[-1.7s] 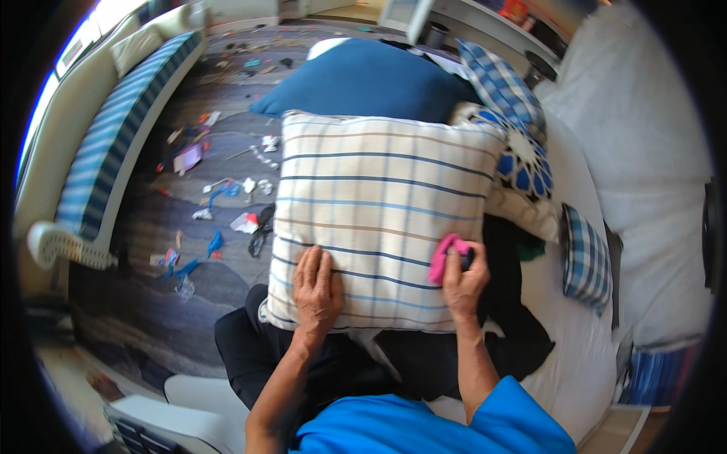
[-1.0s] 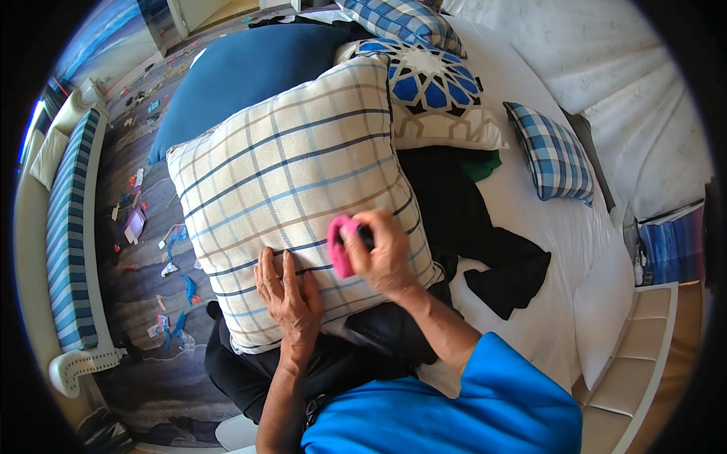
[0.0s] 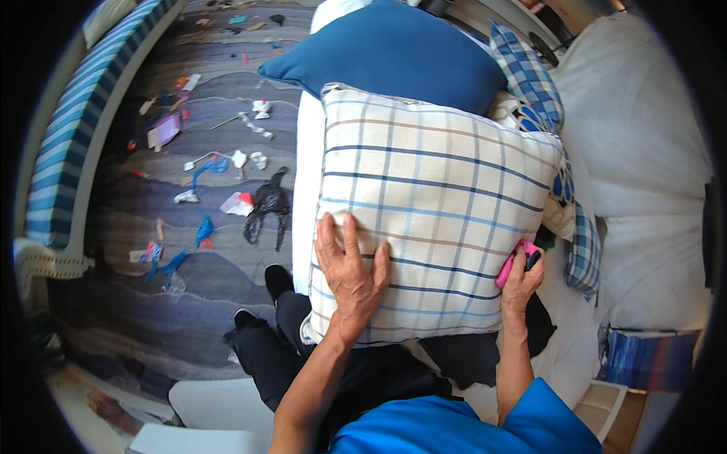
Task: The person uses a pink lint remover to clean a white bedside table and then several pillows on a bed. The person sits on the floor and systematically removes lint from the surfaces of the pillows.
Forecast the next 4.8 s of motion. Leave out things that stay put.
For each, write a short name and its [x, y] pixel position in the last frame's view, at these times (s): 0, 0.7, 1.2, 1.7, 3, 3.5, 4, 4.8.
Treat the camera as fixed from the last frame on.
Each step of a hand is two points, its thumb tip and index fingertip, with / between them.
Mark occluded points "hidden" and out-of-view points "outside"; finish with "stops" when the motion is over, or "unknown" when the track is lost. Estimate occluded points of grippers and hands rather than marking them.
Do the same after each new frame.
pink lint remover: [519, 261] [502, 256] [575, 318] [545, 358] [571, 203] [454, 377] [430, 397] [334, 257]
cream plaid pillow: [429, 218] [462, 222] [572, 302] [530, 368] [488, 379] stops
white pillow with blue star pattern: [545, 153] [545, 153] [545, 153] [545, 153] [568, 167] [510, 270] [502, 285] [424, 260]
left hand: [378, 249]/[350, 217] [344, 232]/[322, 215] [422, 279]/[423, 284] [477, 373]/[483, 366] [421, 274]/[421, 271] [406, 252]/[418, 251] [394, 242]/[397, 234] [337, 299]/[324, 286]
right hand: [522, 247]/[522, 248] [508, 243]/[510, 243] [589, 308]/[586, 302] [557, 349]/[558, 349] [573, 191]/[566, 195] [444, 354]/[435, 348] [411, 382]/[397, 375] [319, 241]/[319, 231]

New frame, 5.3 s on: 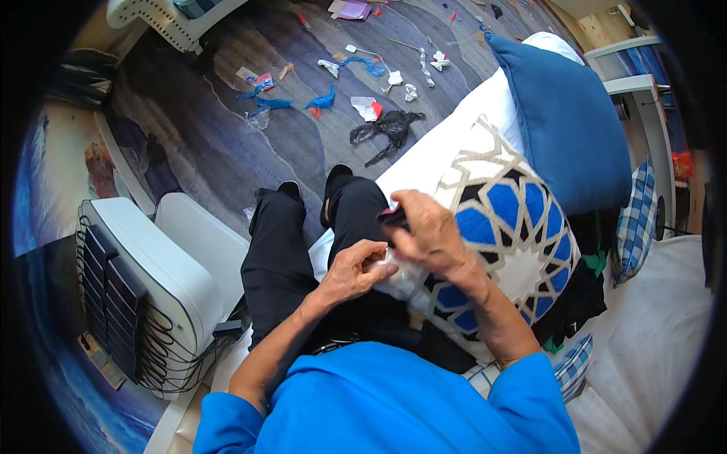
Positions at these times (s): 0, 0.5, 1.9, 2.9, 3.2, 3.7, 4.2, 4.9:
pink lint remover: [392, 218] [381, 265] [373, 240] [388, 232] [435, 197] [401, 207] [427, 178] [461, 141]
white pillow with blue star pattern: [494, 250] [493, 253] [491, 253] [490, 260] [496, 251] [494, 254] [489, 250] [486, 266]
left hand: [392, 268]/[386, 253] [374, 273]/[381, 260] [367, 264]/[368, 249] [388, 265]/[392, 261] [379, 264]/[386, 258] [386, 274]/[392, 245] [378, 259]/[394, 253] [387, 282]/[402, 277]
right hand: [397, 223]/[398, 201] [384, 254]/[384, 246] [376, 239]/[383, 224] [385, 236]/[395, 216] [433, 187]/[445, 183] [398, 220]/[412, 197] [391, 201]/[396, 193] [456, 142]/[465, 140]

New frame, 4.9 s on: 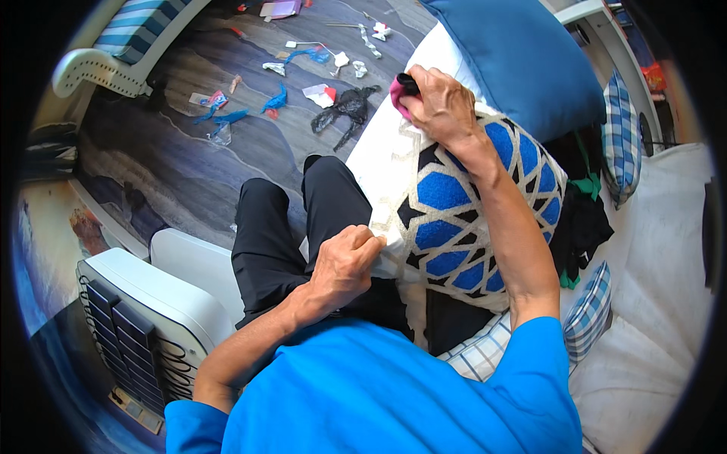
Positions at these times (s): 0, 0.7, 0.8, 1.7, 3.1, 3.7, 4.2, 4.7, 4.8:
pink lint remover: [403, 93] [440, 74] [434, 85] [444, 85] [525, 151] [544, 172] [558, 191] [525, 151] [490, 172]
left hand: [371, 252]/[382, 243] [428, 232]/[432, 191] [426, 232]/[431, 193] [467, 195]/[468, 157] [463, 187]/[467, 150] [461, 183]/[463, 147] stops
right hand: [399, 95]/[408, 91] [434, 73]/[443, 67] [431, 84]/[441, 76] [444, 85]/[453, 81] [534, 148]/[539, 146] [541, 166]/[548, 163] [559, 186]/[560, 182] [520, 148]/[524, 150] [482, 172]/[491, 167]

